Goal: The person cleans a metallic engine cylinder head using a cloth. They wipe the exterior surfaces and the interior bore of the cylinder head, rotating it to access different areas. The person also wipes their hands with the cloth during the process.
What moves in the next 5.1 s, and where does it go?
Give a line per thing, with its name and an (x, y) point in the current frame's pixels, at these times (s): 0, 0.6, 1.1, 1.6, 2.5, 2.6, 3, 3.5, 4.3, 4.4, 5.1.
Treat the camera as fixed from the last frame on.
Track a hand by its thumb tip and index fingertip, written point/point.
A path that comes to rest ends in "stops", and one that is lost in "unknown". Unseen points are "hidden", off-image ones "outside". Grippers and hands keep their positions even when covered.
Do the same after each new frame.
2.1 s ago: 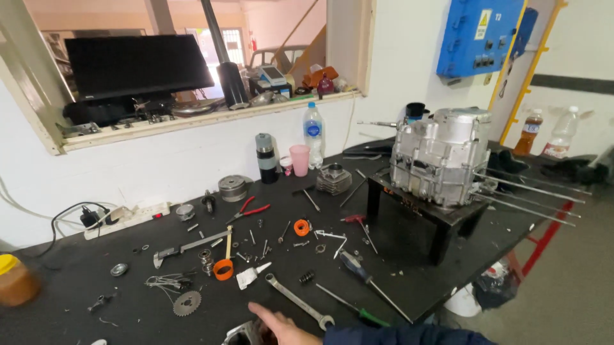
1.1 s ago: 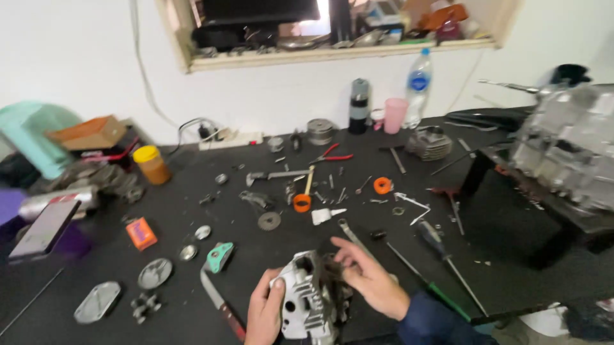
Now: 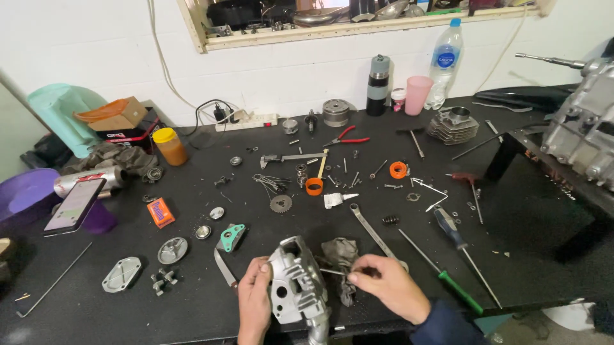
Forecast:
silver engine cylinder head: (297, 285) (276, 301) (274, 302) (284, 307) (296, 314) (296, 310) (304, 317) (303, 327) (295, 320) (297, 324) (275, 310)
dirty grey cloth: (340, 261) (332, 272) (362, 276) (311, 306) (333, 325) (338, 330) (354, 342) outside outside (316, 297) (365, 275)
thin metal engine valve: (335, 272) (349, 254) (360, 238) stops
left hand: (267, 267)/(278, 268) (223, 285)/(243, 267) (224, 286)/(252, 272) (236, 286)/(261, 280) (264, 294)/(278, 298) (268, 299)/(277, 300) (288, 332)/(280, 314) (276, 292)/(286, 305) (266, 291)/(281, 296) (267, 287)/(282, 294) (237, 299)/(272, 281)
right hand: (353, 278)/(353, 277) (342, 255)/(346, 238) (393, 240)/(363, 244) (314, 306)/(310, 288) (328, 313)/(321, 295) (329, 309)/(321, 301) (344, 304)/(330, 298) (336, 328)/(322, 319) (322, 316)/(318, 305) (328, 321)/(318, 311) (378, 269)/(368, 249)

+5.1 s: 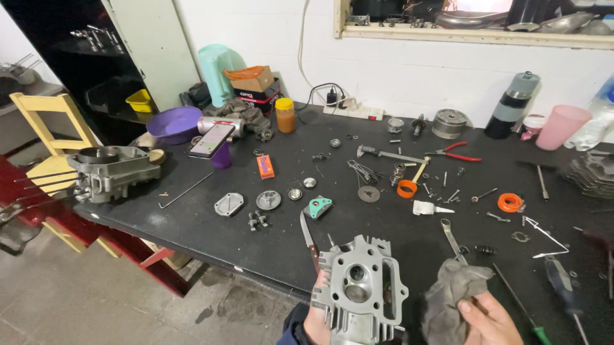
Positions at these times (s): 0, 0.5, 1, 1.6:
silver engine cylinder head: (360, 287) (368, 286) (376, 300) (383, 308)
dirty grey cloth: (451, 301) (446, 313) (387, 276) (427, 344)
left hand: (329, 263)/(363, 261) (337, 261)/(364, 258) (348, 269)/(376, 267) (357, 295)/(356, 290)
right hand: (464, 303)/(457, 279) (463, 296)/(445, 286) (404, 300)/(395, 277) (421, 320)/(407, 318)

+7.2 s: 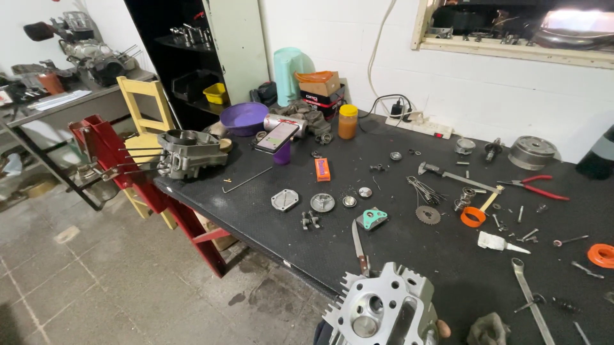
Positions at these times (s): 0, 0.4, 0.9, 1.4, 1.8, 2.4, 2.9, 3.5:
silver engine cylinder head: hidden hidden (389, 324) (400, 331) (404, 331) (407, 328) (405, 324) (402, 305)

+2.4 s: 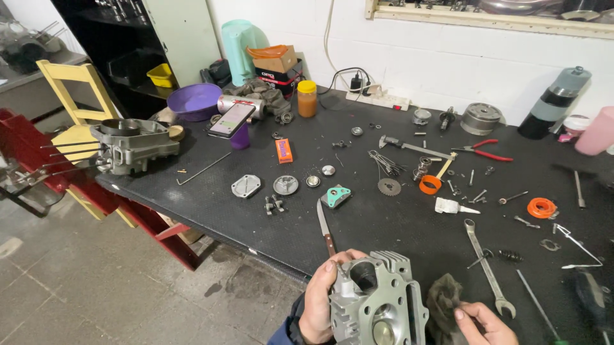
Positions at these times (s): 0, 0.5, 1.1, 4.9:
silver engine cylinder head: (377, 302) (375, 298) (372, 278) hidden
dirty grey cloth: (443, 307) (444, 308) (446, 310) (449, 342)
left hand: (332, 260)/(351, 280) (328, 256)/(355, 254) (324, 250)/(355, 248) unknown
right hand: (457, 314)/(458, 312) (457, 316)/(458, 315) (459, 316)/(459, 314) (478, 341)/(476, 335)

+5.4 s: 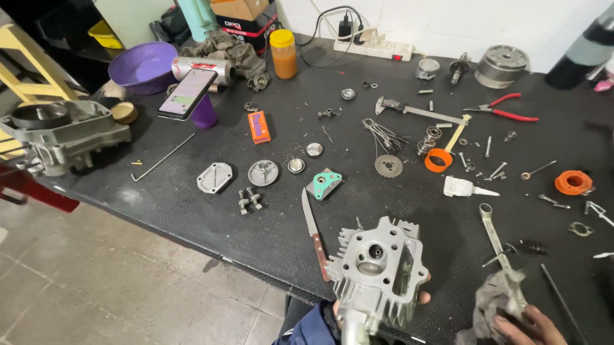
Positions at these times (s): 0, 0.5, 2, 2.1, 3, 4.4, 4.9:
silver engine cylinder head: hidden (388, 283) (408, 297) (401, 292) (404, 298) (395, 279) (392, 282)
dirty grey cloth: (469, 318) (501, 316) (462, 331) (469, 326) outside outside outside

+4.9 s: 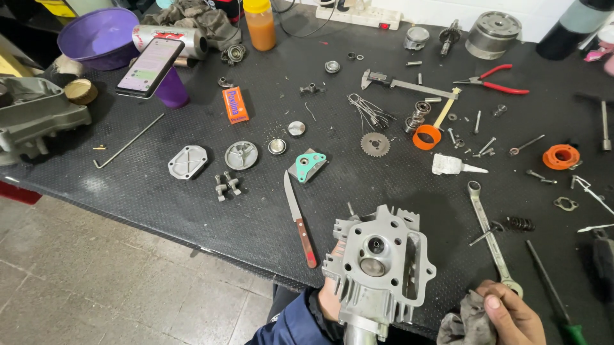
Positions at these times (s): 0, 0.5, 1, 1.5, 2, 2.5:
silver engine cylinder head: (378, 265) (371, 267) (367, 282) (377, 298) (379, 314) (380, 318)
left hand: (354, 234)/(390, 238) (361, 242)/(409, 249) (369, 263)/(420, 277) (355, 241)/(384, 252) (352, 255)/(372, 289) (351, 256)/(369, 290)

